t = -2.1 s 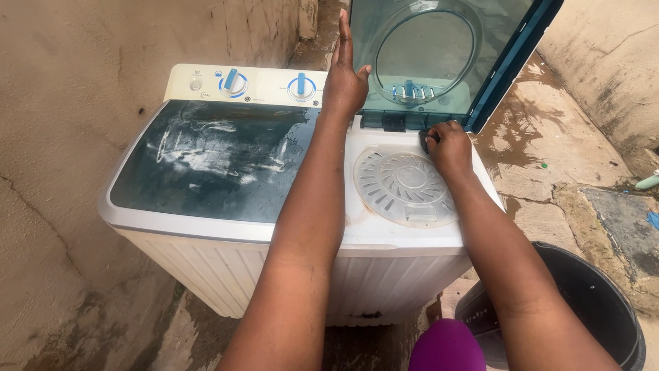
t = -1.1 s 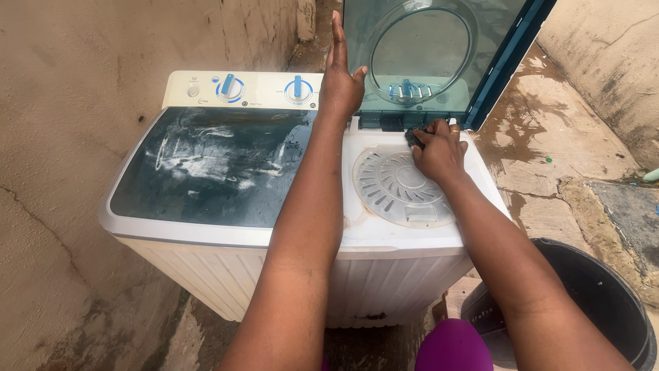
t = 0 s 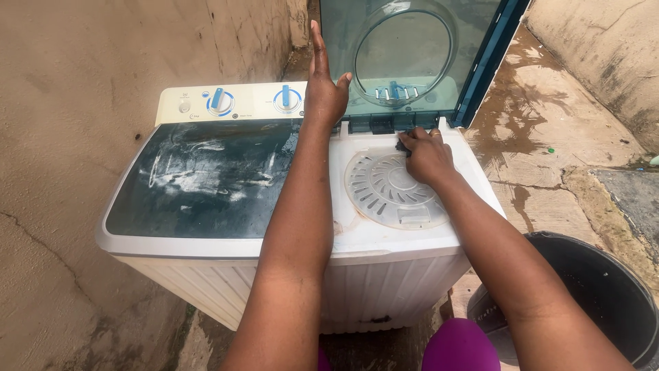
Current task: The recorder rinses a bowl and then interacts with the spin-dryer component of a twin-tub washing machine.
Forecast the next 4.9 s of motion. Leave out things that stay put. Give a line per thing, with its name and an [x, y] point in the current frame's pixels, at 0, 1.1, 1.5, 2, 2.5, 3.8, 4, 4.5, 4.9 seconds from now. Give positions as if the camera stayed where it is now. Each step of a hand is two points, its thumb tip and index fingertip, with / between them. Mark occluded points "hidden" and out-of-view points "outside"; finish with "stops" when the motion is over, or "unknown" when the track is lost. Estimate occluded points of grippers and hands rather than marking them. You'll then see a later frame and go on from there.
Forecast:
small dark scouring pad: [404, 144] [416, 140] [416, 138] [414, 136] [412, 135] [399, 134] [401, 135] [406, 138] [409, 140]
right hand: [414, 155]/[403, 134] [427, 138]/[418, 129] [422, 145]/[420, 138] [427, 136]/[417, 126] [419, 134]/[417, 130] [411, 134]/[404, 134] [424, 133]/[418, 133] [433, 129]/[429, 131] [417, 138]/[416, 136]

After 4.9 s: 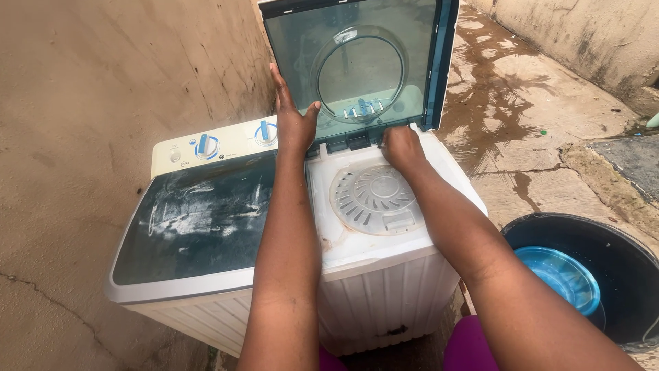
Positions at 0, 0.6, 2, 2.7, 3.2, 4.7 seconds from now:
right hand: [388, 144]/[387, 142] [384, 143]/[382, 141] [376, 145]/[376, 142] [406, 132]/[401, 133] [378, 145]/[377, 142] [402, 132]/[395, 134]

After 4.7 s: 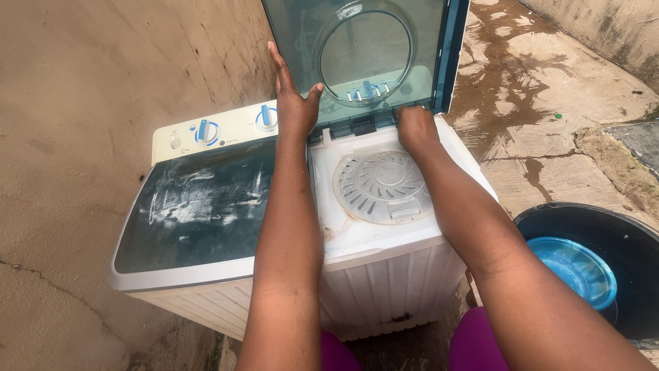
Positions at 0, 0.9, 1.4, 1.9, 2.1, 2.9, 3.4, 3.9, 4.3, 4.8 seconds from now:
small dark scouring pad: hidden [387, 140] [407, 142] [406, 142] [406, 142] [404, 142] [396, 127] hidden hidden hidden
right hand: [409, 119]/[401, 120] [392, 124]/[388, 125] [416, 116]/[410, 117] [396, 125]/[391, 127] [381, 131]/[376, 133] [410, 117]/[404, 117] [399, 123]/[398, 124] [374, 137]/[374, 139] [405, 120]/[402, 125] [417, 115]/[414, 117]

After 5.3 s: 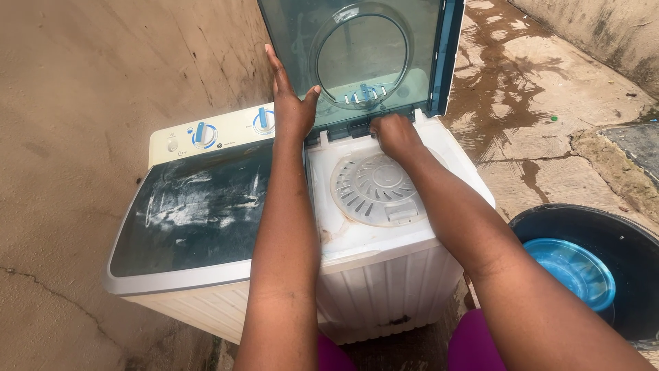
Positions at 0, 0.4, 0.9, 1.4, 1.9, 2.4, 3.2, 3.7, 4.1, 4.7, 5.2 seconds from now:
small dark scouring pad: [373, 131] [379, 132] [400, 147] [404, 147] [372, 131] [386, 150] [400, 142] [401, 147] [398, 147] [378, 134] [404, 146]
right hand: [383, 129]/[374, 129] [386, 125]/[381, 129] [405, 117]/[400, 120] [408, 120]/[403, 123] [378, 128]/[374, 131] [384, 131]/[382, 130] [408, 115]/[402, 117] [398, 131]/[399, 129] [398, 123]/[393, 125] [381, 127]/[378, 129] [413, 120]/[407, 120]

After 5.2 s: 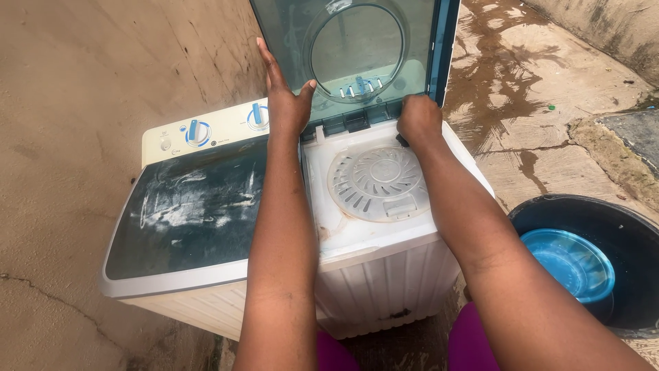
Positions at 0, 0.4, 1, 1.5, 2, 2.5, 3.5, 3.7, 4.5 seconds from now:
small dark scouring pad: [403, 139] [400, 140] [372, 129] [405, 139] [402, 141] [372, 132] [395, 137] [396, 138] [400, 140]
right hand: [411, 112]/[405, 112] [403, 118]/[398, 119] [378, 128]/[372, 127] [410, 112]/[407, 112] [403, 118]/[401, 118] [376, 127]/[368, 128] [398, 120]/[393, 121] [380, 129]/[371, 128] [408, 113]/[404, 115]

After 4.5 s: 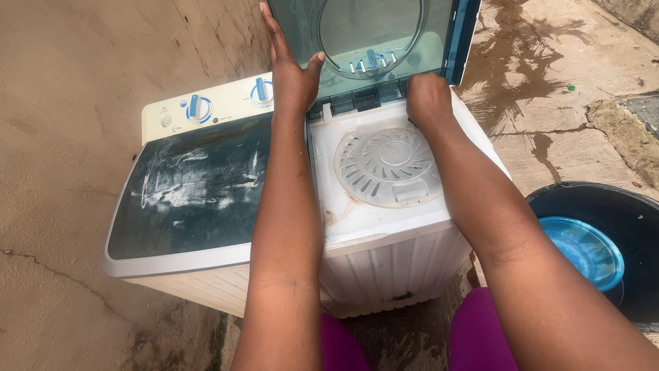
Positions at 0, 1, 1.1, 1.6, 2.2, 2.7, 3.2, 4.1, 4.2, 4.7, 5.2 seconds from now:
small dark scouring pad: [411, 120] [387, 110] [390, 118] [413, 121] [414, 121] [414, 122] [426, 119] [428, 114] [430, 116] [420, 121] [422, 117]
right hand: [421, 91]/[416, 92] [390, 99]/[381, 98] [390, 96]/[384, 95] [423, 87]/[415, 89] [391, 101]/[384, 103] [420, 95]/[412, 93] [436, 91]/[436, 93] [437, 97]/[433, 92] [437, 99]/[432, 96] [419, 107]/[420, 100] [416, 102]/[435, 93]

